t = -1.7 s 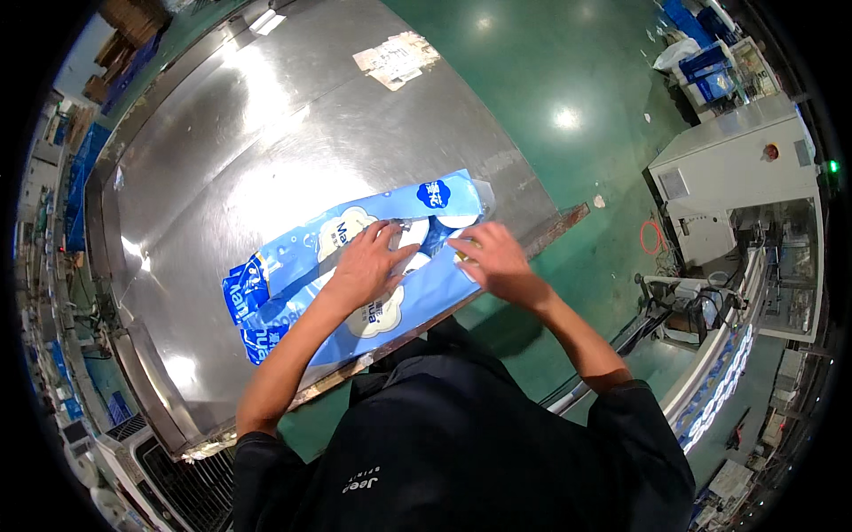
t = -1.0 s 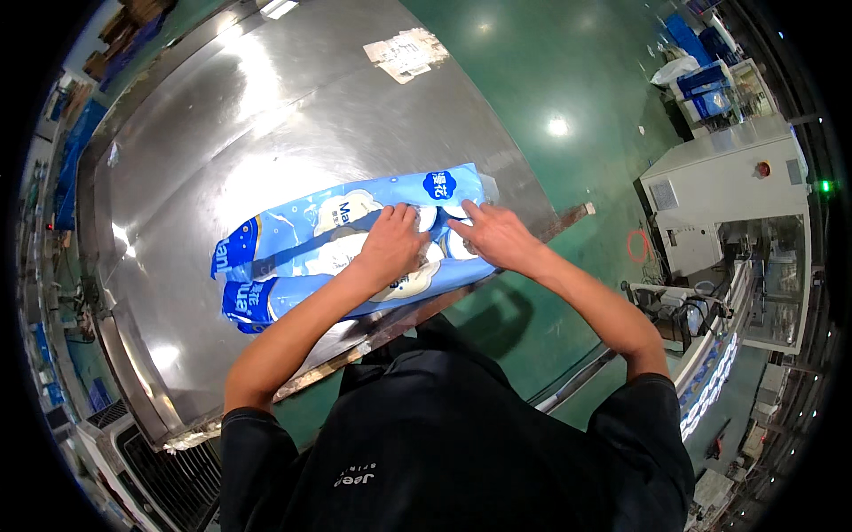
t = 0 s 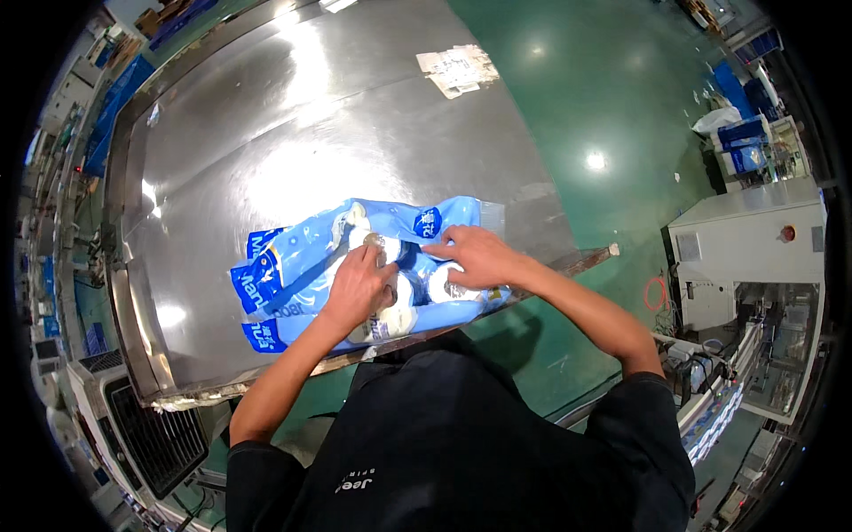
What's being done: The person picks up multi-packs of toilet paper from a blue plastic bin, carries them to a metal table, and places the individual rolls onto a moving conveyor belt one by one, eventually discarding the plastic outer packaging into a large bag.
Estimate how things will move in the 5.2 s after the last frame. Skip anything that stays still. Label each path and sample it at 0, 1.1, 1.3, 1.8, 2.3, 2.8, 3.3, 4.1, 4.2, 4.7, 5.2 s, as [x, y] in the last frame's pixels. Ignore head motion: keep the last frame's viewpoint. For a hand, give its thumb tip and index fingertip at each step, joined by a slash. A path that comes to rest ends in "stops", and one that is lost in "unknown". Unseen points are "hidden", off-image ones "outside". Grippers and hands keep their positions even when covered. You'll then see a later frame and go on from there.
blue plastic toilet paper multi-pack bag: [339, 266] [336, 272] [335, 276] [414, 280] stops
pair of blue-wrapped toilet rolls: [386, 267] [410, 257] [410, 256] [325, 269] [459, 371] [573, 439] outside outside outside outside hidden
pair of blue-wrapped toilet rolls: [450, 273] [453, 258] [450, 257] [434, 201] [557, 339] [507, 531] outside outside outside outside hidden
left hand: [388, 289]/[396, 269] [418, 268]/[414, 261] [417, 269]/[414, 260] [319, 291]/[304, 275] [258, 239]/[235, 212] [569, 447]/[585, 439] outside [465, 432]/[457, 426] [427, 404]/[417, 404] [428, 363]/[423, 371] [363, 338]/[370, 350]
right hand: [455, 266]/[437, 247] [464, 268]/[451, 250] [464, 274]/[457, 256] [466, 203]/[460, 207] [575, 355]/[561, 348] outside outside [472, 525]/[475, 523] [468, 509]/[471, 506] [452, 444]/[451, 434] [444, 389]/[441, 383]

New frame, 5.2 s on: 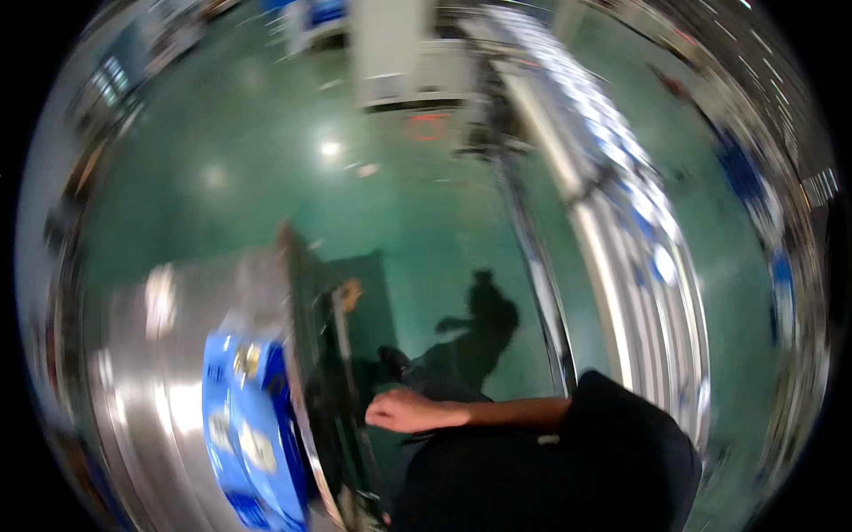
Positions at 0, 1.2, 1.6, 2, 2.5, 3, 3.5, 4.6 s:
blue plastic toilet paper multi-pack bag: [242, 432] [248, 446] outside outside stops
blue plastic toilet paper multi-pack bag: [286, 426] [232, 429] [262, 438] [256, 440] [269, 433] [266, 426] [263, 430] [259, 431]
left hand: [345, 458]/[359, 456] [245, 488]/[237, 483] outside [263, 508]/[269, 513] [264, 509]/[274, 509] [259, 466]/[244, 468] [254, 431]/[233, 405] [221, 425]/[219, 418]
right hand: [372, 421]/[373, 419] [212, 388]/[199, 386] [267, 358]/[263, 355] [265, 465]/[266, 461] [269, 445]/[272, 443] [282, 317]/[284, 310] [270, 418]/[260, 417] [301, 445]/[303, 439]

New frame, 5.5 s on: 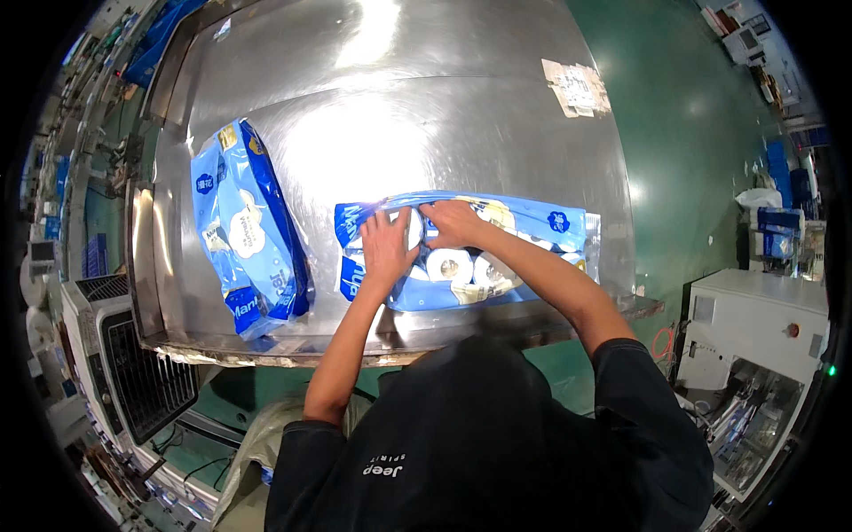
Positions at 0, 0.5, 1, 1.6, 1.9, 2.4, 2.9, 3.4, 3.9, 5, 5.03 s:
pair of blue-wrapped toilet rolls: [399, 233] [390, 235] [407, 224] [411, 226] [415, 241] [434, 230] [369, 256] [348, 320] [390, 310] outside outside
pair of blue-wrapped toilet rolls: [446, 226] [438, 210] [456, 205] [452, 197] [445, 198] [457, 194] [473, 213] [451, 227] [431, 224] outside outside
left hand: [414, 249]/[407, 206] [402, 257]/[374, 214] [422, 241]/[409, 207] [401, 231]/[408, 198] [426, 249]/[423, 225] [441, 243]/[430, 225] [353, 281]/[336, 254] [338, 343]/[318, 327] [330, 316]/[320, 295] outside outside
right hand: [431, 244]/[426, 211] [438, 238]/[449, 200] [449, 237]/[470, 208] [441, 225]/[468, 200] [445, 227]/[464, 194] [468, 191]/[472, 177] [500, 216]/[505, 202] [451, 228]/[467, 213] [437, 218]/[449, 218] outside outside

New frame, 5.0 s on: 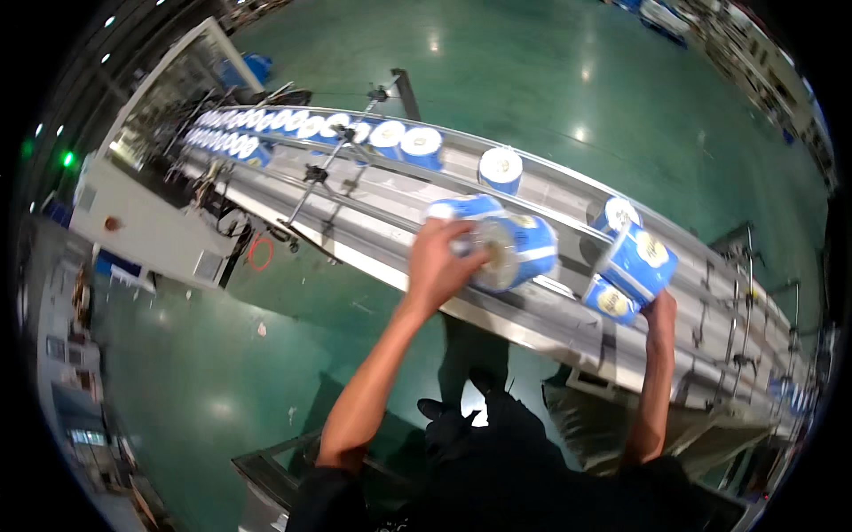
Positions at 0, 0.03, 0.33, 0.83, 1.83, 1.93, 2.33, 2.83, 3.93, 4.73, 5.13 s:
blue plastic toilet paper multi-pack bag: [376, 531] [376, 531] [376, 531] [376, 531] [376, 531] outside outside outside outside stops
pair of blue-wrapped toilet rolls: [495, 242] [504, 235] [487, 218] [415, 236] hidden hidden hidden hidden hidden hidden hidden
pair of blue-wrapped toilet rolls: [631, 273] [635, 270] [605, 273] [510, 274] hidden hidden hidden hidden hidden hidden hidden
pair of blue-wrapped toilet rolls: outside outside outside outside outside outside outside outside [323, 517] [527, 241] [488, 223]
pair of blue-wrapped toilet rolls: outside outside outside outside outside outside outside outside [357, 450] [653, 287] [592, 275]
left hand: [480, 256]/[469, 231] [497, 247]/[487, 221] [506, 223]/[490, 212] [407, 424]/[396, 409] outside outside outside outside [323, 531]/[316, 526] [523, 234]/[502, 218] [479, 257]/[465, 239]
right hand: [657, 279]/[641, 284] [662, 280]/[645, 284] [626, 277]/[639, 277] [427, 383]/[425, 378] outside outside outside outside [398, 416]/[395, 418] [650, 291]/[655, 290] [621, 269]/[628, 259]

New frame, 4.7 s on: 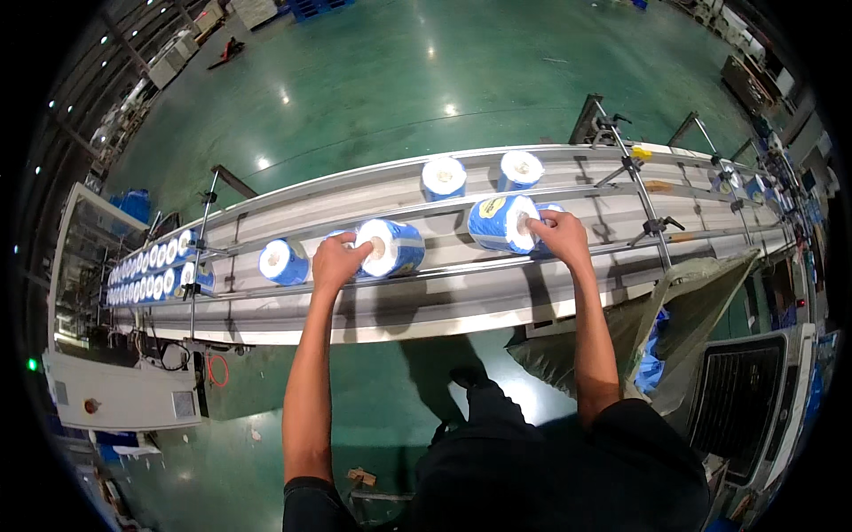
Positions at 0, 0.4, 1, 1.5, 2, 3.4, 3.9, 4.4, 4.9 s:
pair of blue-wrapped toilet rolls: [377, 249] [332, 254] [332, 254] hidden hidden hidden hidden hidden hidden
pair of blue-wrapped toilet rolls: [513, 223] [434, 250] [312, 520] hidden hidden hidden hidden hidden hidden
pair of blue-wrapped toilet rolls: hidden hidden hidden outside outside outside outside outside [311, 472]
pair of blue-wrapped toilet rolls: outside outside outside outside outside outside outside outside [396, 327]
left hand: [370, 245]/[351, 239] [340, 287]/[323, 278] outside outside outside outside outside outside [312, 509]/[296, 505]
right hand: [529, 224]/[539, 219] [483, 222]/[488, 208] outside outside outside outside outside outside [429, 311]/[415, 308]

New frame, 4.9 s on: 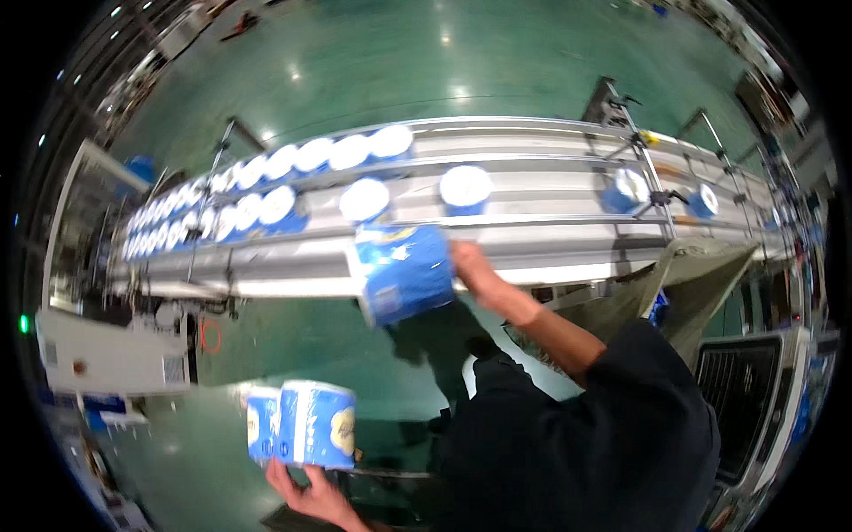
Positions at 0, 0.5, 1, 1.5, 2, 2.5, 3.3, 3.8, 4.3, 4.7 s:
pair of blue-wrapped toilet rolls: [301, 424] [448, 197] [455, 197] [285, 210] [285, 210] [285, 210] hidden hidden hidden hidden
pair of blue-wrapped toilet rolls: [402, 271] [599, 208] [568, 198] [562, 199] [481, 177] [506, 185] hidden hidden hidden hidden
left hand: [299, 461]/[282, 456] [429, 196]/[417, 172] [449, 190]/[433, 182] [398, 265]/[392, 256] [421, 411]/[412, 401] [460, 425]/[455, 421] outside outside outside outside
right hand: [436, 255]/[422, 253] [627, 217]/[614, 208] [570, 191]/[576, 186] [569, 191]/[590, 179] [489, 180]/[485, 147] [473, 142]/[469, 119] outside outside/[368, 531] outside outside

